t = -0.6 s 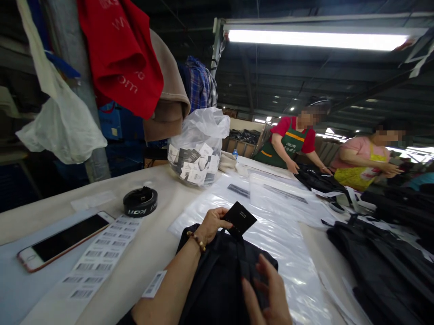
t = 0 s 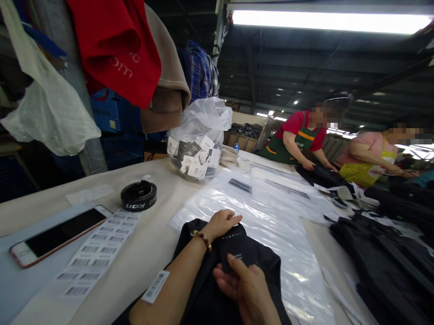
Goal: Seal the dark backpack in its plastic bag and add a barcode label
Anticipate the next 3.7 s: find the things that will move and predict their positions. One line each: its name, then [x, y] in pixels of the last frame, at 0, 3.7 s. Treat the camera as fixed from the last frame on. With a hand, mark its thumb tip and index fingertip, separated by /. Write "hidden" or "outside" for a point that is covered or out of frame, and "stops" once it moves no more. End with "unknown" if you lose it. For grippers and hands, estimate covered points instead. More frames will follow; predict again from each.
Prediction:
black backpack: [217, 280] [227, 254]
left hand: [240, 218]/[236, 218] [263, 246]/[248, 239]

